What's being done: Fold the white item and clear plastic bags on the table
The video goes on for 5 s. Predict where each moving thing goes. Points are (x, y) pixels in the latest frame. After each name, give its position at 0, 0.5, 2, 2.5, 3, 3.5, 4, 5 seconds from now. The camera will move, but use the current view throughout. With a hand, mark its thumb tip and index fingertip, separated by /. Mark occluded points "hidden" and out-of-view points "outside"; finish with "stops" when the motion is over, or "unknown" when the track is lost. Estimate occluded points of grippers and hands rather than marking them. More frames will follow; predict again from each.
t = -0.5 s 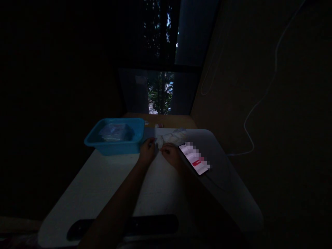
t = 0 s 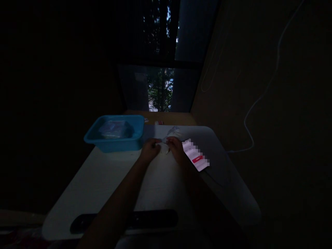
thin white glove: (170, 136) (164, 147) (167, 165) (168, 166) (168, 166) (164, 162) (165, 163) (161, 158)
crumpled clear plastic bag: (150, 132) (150, 132) (154, 137) (150, 132) stops
left hand: (158, 147)/(160, 143) (151, 140)/(155, 142) (151, 144)/(151, 132) (153, 144)/(158, 142) (161, 144)/(161, 145) (158, 144)/(160, 145) (168, 157)/(162, 157) (156, 146)/(155, 147)
right hand: (167, 142)/(167, 139) (173, 145)/(169, 139) (169, 146)/(165, 146) (164, 150)/(159, 146) (168, 143)/(166, 142) (171, 145)/(167, 140) (172, 145)/(167, 141) (171, 142)/(168, 140)

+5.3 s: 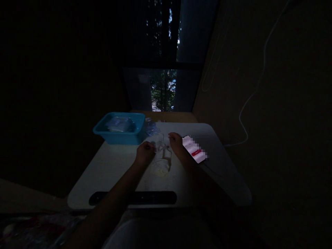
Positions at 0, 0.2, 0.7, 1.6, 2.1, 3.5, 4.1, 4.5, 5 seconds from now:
thin white glove: (162, 156) (161, 160) (161, 159) (163, 166) (155, 168) (154, 174) (154, 173) (155, 171) (157, 171)
left hand: (154, 148)/(153, 149) (149, 156)/(150, 154) (152, 159)/(152, 152) (152, 173)/(163, 164) (143, 177)/(150, 173) (146, 182)/(152, 170) (140, 184)/(140, 180) (141, 182)/(142, 177) (141, 182)/(143, 176)
right hand: (171, 138)/(167, 135) (172, 145)/(167, 142) (165, 156)/(165, 154) (172, 165)/(164, 162) (163, 186)/(158, 185) (166, 171)/(163, 169) (175, 165)/(178, 170) (175, 167)/(179, 167) (180, 168)/(185, 167)

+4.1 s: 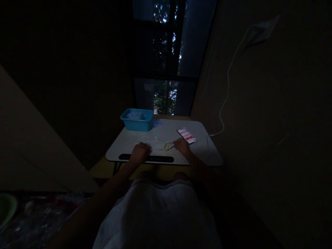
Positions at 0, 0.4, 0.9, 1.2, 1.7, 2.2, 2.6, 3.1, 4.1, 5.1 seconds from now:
right hand: (173, 142)/(175, 144) (173, 141)/(176, 142) (176, 143)/(180, 143) (178, 145)/(182, 145) (171, 148)/(171, 146) (179, 144)/(177, 142) (177, 147)/(175, 142) (166, 147)/(168, 146) (172, 148)/(168, 146) (175, 148)/(171, 146)

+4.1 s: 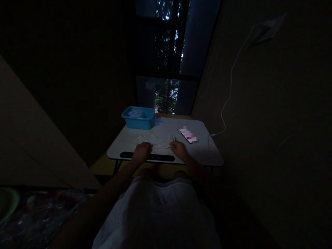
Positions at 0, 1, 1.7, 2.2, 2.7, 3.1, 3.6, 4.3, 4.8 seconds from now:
right hand: (173, 147)/(168, 145) (176, 147)/(172, 144) (180, 147)/(180, 150) (176, 146)/(176, 151) (179, 147)/(178, 149) (177, 151)/(173, 147) (177, 150)/(175, 149) (178, 146)/(175, 144) (182, 143)/(183, 142)

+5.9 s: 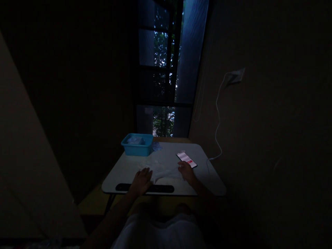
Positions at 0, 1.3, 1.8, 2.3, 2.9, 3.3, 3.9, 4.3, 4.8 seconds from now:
thin white glove: (163, 172) (163, 175) (164, 174) (162, 174) (162, 174) (161, 175) (162, 176) (158, 175) (156, 175)
left hand: (150, 182)/(152, 172) (145, 177)/(149, 170) (161, 179)/(161, 171) (162, 179)/(160, 170) unknown
right hand: (179, 168)/(178, 164) (179, 171)/(177, 169) (179, 173)/(175, 170) (180, 170)/(178, 166) (182, 172)/(179, 166) (164, 174)/(165, 166) unknown

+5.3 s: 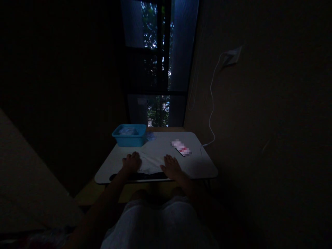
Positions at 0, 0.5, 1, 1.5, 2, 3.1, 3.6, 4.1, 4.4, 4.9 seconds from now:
thin white glove: (150, 163) (150, 162) (151, 161) (150, 162) (153, 162) (158, 155) (157, 157) (155, 157) (155, 158) (158, 159)
left hand: (140, 159)/(139, 155) (134, 158)/(133, 154) (145, 170)/(146, 167) (139, 172)/(140, 172) (140, 174)/(147, 167) (148, 149)/(147, 151) (143, 164)/(141, 158) (137, 160)/(137, 162) (134, 160)/(135, 159) (159, 170)/(160, 162)

